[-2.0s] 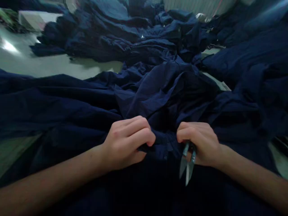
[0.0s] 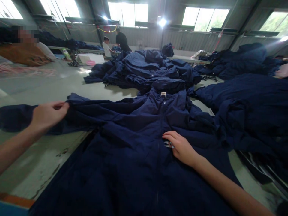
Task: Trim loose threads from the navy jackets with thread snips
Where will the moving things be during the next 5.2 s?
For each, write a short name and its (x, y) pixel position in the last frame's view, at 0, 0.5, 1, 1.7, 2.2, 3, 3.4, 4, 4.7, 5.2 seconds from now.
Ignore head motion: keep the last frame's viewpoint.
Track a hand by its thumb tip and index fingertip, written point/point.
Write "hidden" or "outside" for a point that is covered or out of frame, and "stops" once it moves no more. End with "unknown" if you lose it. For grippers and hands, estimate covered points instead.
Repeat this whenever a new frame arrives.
navy zip-up jacket: (151, 144) (155, 139) (162, 132) (164, 144) (164, 153) (162, 138) (164, 138) (160, 131) (163, 139) (163, 140)
metal thread snips: (170, 144) (170, 146) (201, 129) (189, 130) (189, 132) (185, 131) (187, 131) (192, 125) (187, 124) (192, 124)
right hand: (174, 146)/(161, 140) (175, 149)/(161, 140) (192, 124)/(191, 112) (180, 127)/(177, 128) (175, 131)/(173, 137) (177, 129)/(179, 140) (178, 129)/(182, 141) (183, 124)/(175, 125) (176, 121)/(172, 126) (180, 120)/(180, 126)

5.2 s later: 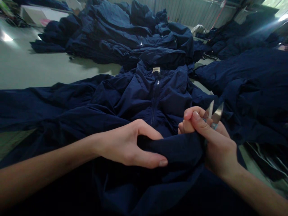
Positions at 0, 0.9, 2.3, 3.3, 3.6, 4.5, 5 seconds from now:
navy zip-up jacket: (155, 146) (150, 162) (150, 158) (148, 156) (148, 156) (149, 157) (149, 154)
metal thread snips: (212, 118) (196, 140) (182, 130) (170, 135) (170, 136) (169, 140) (180, 140)
left hand: (170, 171)/(153, 168) (168, 149)/(158, 153) (163, 143)/(161, 145) (163, 141)/(152, 145) (165, 142)/(154, 145) (162, 139)/(154, 145) (160, 138)/(146, 145)
right hand: (188, 110)/(185, 121) (173, 131)/(170, 130) (181, 133)/(169, 127) (168, 139)/(164, 130) (169, 139)/(163, 129) (170, 142)/(161, 134) (163, 139)/(159, 131)

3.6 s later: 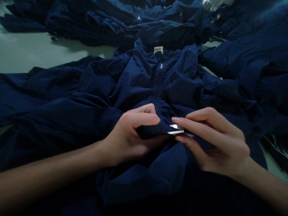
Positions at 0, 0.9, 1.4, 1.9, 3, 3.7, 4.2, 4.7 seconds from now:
navy zip-up jacket: (153, 157) (154, 157) (154, 153) (154, 155) (155, 155) (155, 156) (156, 163) (155, 170)
metal thread snips: (181, 131) (180, 136) (196, 137) (206, 126) (179, 132) (179, 132) (185, 130) (208, 122)
left hand: (174, 138)/(160, 143) (170, 134)/(161, 142) (167, 133)/(150, 143) (169, 137)/(158, 143) (171, 139)/(165, 145) (170, 138)/(165, 145) (175, 144)/(172, 147) (180, 158)/(167, 151)
right hand: (179, 134)/(172, 123) (181, 138)/(170, 129) (171, 135)/(167, 125) (185, 123)/(182, 127) (178, 133)/(165, 124) (178, 132)/(165, 128) (178, 137)/(174, 123) (193, 126)/(194, 127)

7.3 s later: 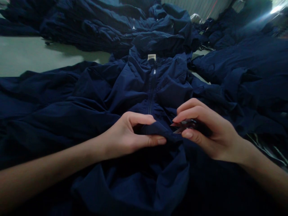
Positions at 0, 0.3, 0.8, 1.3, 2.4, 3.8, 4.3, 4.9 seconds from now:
navy zip-up jacket: (148, 156) (148, 158) (147, 158) (147, 157) (153, 142) (149, 163) (148, 152) (147, 145)
metal thread snips: (184, 125) (178, 129) (187, 120) (183, 130) (212, 118) (201, 119) (186, 131) outside
left hand: (168, 143)/(166, 145) (168, 147)/(169, 145) (169, 146)/(169, 146) (167, 146)/(166, 147) (171, 160)/(155, 152) (165, 136)/(151, 130) unknown
right hand: (180, 135)/(174, 127) (173, 138)/(170, 130) (179, 127)/(177, 120) (168, 139)/(167, 131) (191, 124)/(201, 144) (178, 106)/(180, 126) (175, 127)/(170, 123) (267, 99)/(275, 97)

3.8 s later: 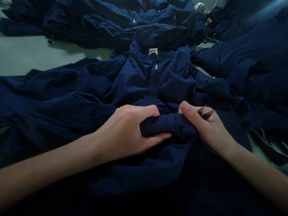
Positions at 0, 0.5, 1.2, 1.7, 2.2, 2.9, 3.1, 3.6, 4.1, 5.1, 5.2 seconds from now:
navy zip-up jacket: (151, 156) (150, 146) (150, 141) (154, 138) (124, 192) (135, 161) (126, 162) (131, 149) (130, 146) (132, 158) (131, 157)
metal thread snips: (204, 113) (189, 126) outside hidden (187, 184) (154, 100) (165, 109) (161, 132) (177, 140) (174, 122) (172, 118)
right hand: (180, 100)/(182, 121) (177, 122)/(171, 118) (277, 92)/(286, 90) unknown

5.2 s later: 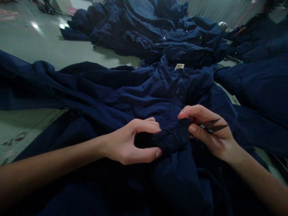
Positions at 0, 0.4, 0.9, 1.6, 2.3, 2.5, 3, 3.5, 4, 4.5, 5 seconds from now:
navy zip-up jacket: (169, 150) (167, 147) (167, 149) (169, 147) (172, 149) (171, 150) (164, 145) (162, 143) (161, 144) (165, 142) (164, 144)
metal thread snips: (211, 125) (204, 122) (195, 131) (209, 121) (209, 124) (206, 129) (220, 151) (220, 172) (209, 165) (211, 153) (187, 160)
left hand: (163, 154)/(155, 155) (164, 156)/(144, 154) (159, 130)/(158, 110) unknown
right hand: (184, 125)/(177, 121) (182, 122)/(178, 120) (175, 135)/(172, 118) (187, 116)/(183, 122) (187, 121)/(184, 131) (181, 123)/(182, 133) (181, 150)/(181, 139) (206, 157)/(189, 171) (189, 138)/(185, 146) (200, 144)/(194, 143) (184, 145)/(171, 146)

